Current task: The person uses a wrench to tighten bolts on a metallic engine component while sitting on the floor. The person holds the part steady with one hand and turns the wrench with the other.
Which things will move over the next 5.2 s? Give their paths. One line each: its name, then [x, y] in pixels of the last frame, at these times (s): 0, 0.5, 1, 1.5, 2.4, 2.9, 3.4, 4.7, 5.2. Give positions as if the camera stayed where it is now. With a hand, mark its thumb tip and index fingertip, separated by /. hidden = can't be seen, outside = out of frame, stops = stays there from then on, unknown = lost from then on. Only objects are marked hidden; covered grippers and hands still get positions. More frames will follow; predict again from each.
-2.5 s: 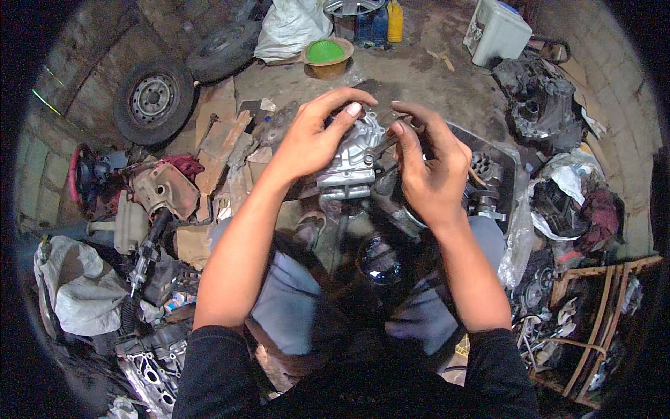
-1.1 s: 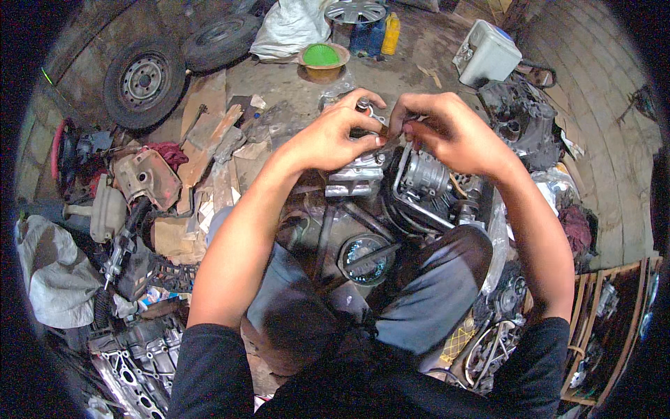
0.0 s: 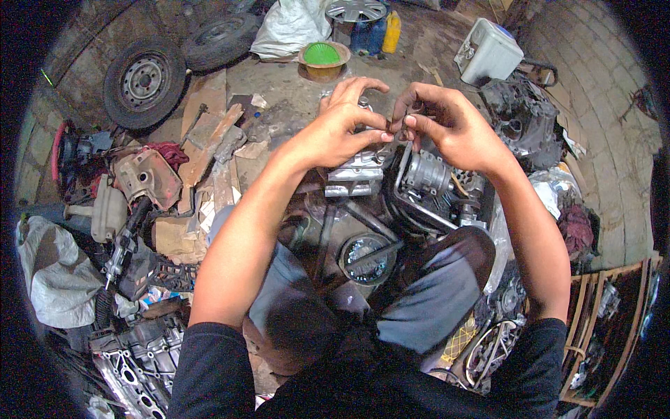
silver open-end wrench: hidden hidden hidden hidden [458, 123] [477, 128] [461, 126] [466, 138] [469, 132]
silver metal engine housing: [356, 157] [356, 155] [354, 156] [353, 157] [362, 147] [363, 147] [363, 148] [403, 143] [403, 143]
long dark metal bolt: [394, 130] [395, 129] [396, 136] [397, 137] [376, 170] [374, 160] [370, 155] [355, 251] [369, 240]
left hand: [384, 145]/[386, 134] [385, 147]/[386, 131] [389, 151]/[390, 139] [390, 151]/[390, 134] [375, 166]/[376, 153] [367, 172]/[374, 153] [363, 166]/[368, 149] [357, 253]/[357, 247] [368, 246]/[368, 235]
right hand: [407, 120]/[400, 120] [406, 123]/[401, 110] [415, 135]/[411, 126] [419, 136]/[411, 125] [464, 125]/[458, 120] [483, 130]/[478, 124] [468, 128]/[462, 124] [473, 139]/[467, 136] [477, 136]/[470, 131]

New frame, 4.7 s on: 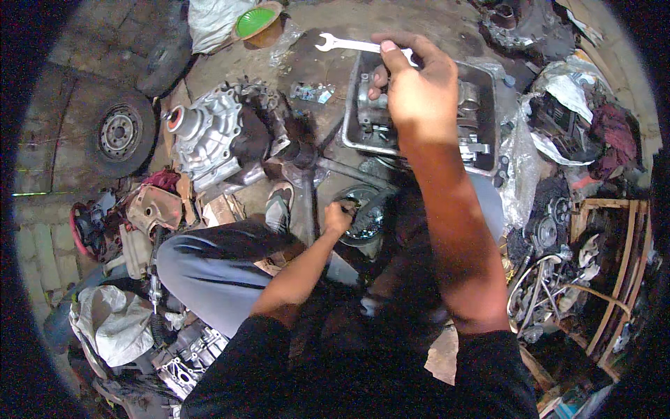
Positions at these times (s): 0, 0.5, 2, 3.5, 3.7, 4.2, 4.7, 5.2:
silver open-end wrench: [368, 47] [375, 36] [331, 72] [244, 196] [246, 196] [244, 200] [236, 205] [272, 185]
silver metal engine housing: [209, 136] [209, 136] [231, 137] [230, 141] [230, 141] [231, 143] [236, 145] [238, 146]
left hand: [351, 209]/[351, 203] [353, 203]/[351, 189] [234, 119]/[241, 102] [213, 99]/[202, 121] [214, 99]/[202, 118] [213, 103]/[206, 117] [220, 108]/[207, 115] [222, 110]/[211, 112]
right hand: [380, 44]/[371, 43] [389, 35]/[378, 33] [334, 71]/[334, 66] [242, 213]/[240, 214] [244, 211]/[241, 211] [240, 214]/[234, 210] [228, 211]/[226, 197] [267, 189]/[275, 176]

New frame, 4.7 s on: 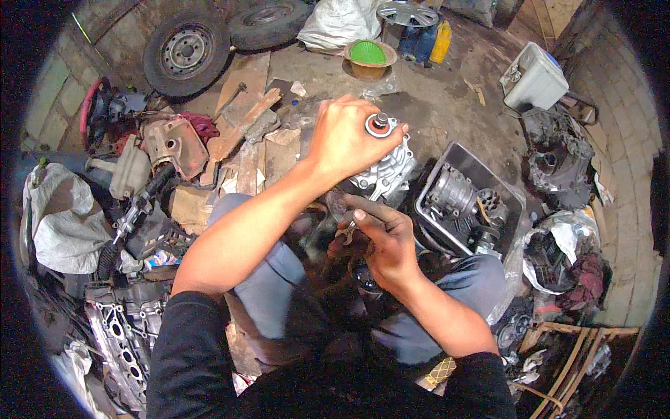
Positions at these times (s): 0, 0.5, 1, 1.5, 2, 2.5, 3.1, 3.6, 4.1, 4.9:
silver open-end wrench: [361, 213] [397, 214] [405, 199] [425, 181] [388, 190] [380, 188] [404, 166] [412, 166] [396, 179] [422, 146]
left hand: [400, 133]/[377, 125] [402, 136]/[384, 127] [408, 150]/[397, 138] [403, 115]/[373, 114] stops
right hand: [356, 213]/[347, 199] [395, 216]/[398, 209] [409, 204]/[412, 196] [429, 185]/[434, 179] [387, 199]/[395, 200] [380, 194]/[391, 202] [407, 173]/[410, 166] [419, 170]/[427, 164] [401, 188]/[408, 182] [418, 155]/[425, 146]

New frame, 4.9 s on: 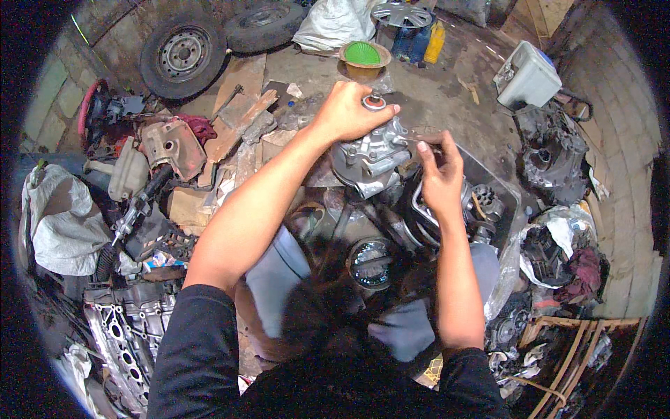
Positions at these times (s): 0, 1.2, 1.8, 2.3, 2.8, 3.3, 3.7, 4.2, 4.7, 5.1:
silver open-end wrench: [417, 141] [385, 173] [409, 150] [396, 176] [379, 176] [378, 173] [409, 151] [394, 169] [381, 172] [402, 156]
right hand: [413, 150]/[419, 142] [388, 186]/[392, 174] [411, 154]/[413, 149] [401, 184]/[403, 173] [389, 197]/[384, 174] [387, 190]/[383, 172] [417, 158]/[418, 151] [401, 188]/[398, 168] [389, 190]/[388, 172] [411, 174]/[407, 157]

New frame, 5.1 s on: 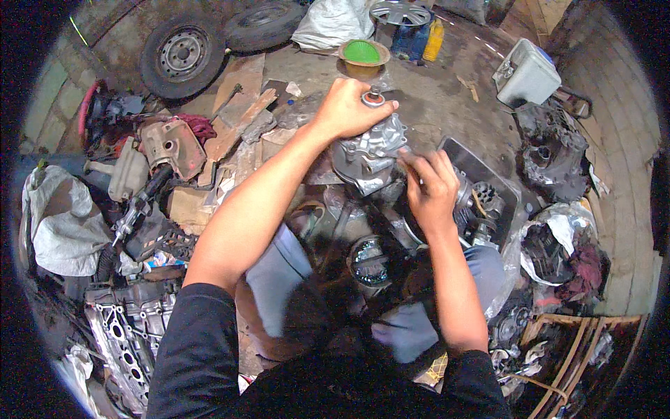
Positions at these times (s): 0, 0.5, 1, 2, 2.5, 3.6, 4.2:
silver open-end wrench: [401, 153] [393, 164] [378, 168] [384, 165] [384, 164] [419, 151] [398, 170]
right hand: [410, 171]/[406, 153] [401, 185]/[398, 162] [386, 184]/[387, 169] [396, 176]/[398, 164] [389, 177]/[392, 163] [418, 156]/[417, 149] [407, 186]/[407, 167]

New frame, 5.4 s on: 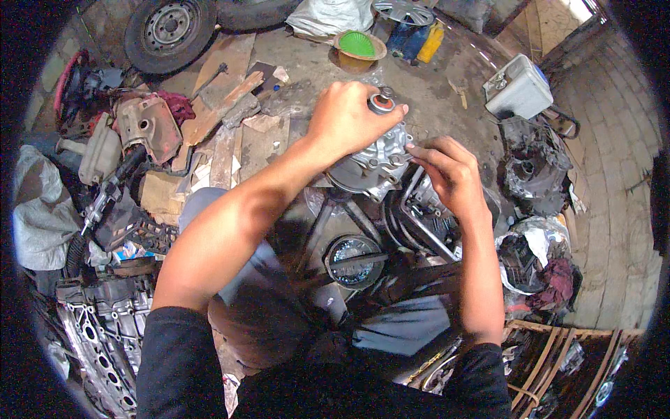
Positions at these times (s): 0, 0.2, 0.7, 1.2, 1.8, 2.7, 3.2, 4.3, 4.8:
silver open-end wrench: [410, 154] [406, 145] [400, 139] [408, 138] [417, 137] [412, 209] [382, 199] [403, 192] [419, 159]
left hand: [403, 111]/[376, 108] [403, 112]/[376, 110] [401, 110]/[375, 107] [400, 110]/[372, 106] [397, 109]/[371, 107] [371, 155]/[388, 148] [366, 158]/[390, 153] [364, 155]/[391, 152] [365, 151]/[385, 150]
right hand: [423, 168]/[411, 147] [423, 162]/[405, 140] [411, 158]/[401, 136] [403, 137]/[406, 125] [414, 127]/[424, 113] [414, 220]/[397, 212] [374, 205]/[370, 205] [402, 195]/[404, 194] [427, 150]/[428, 149]

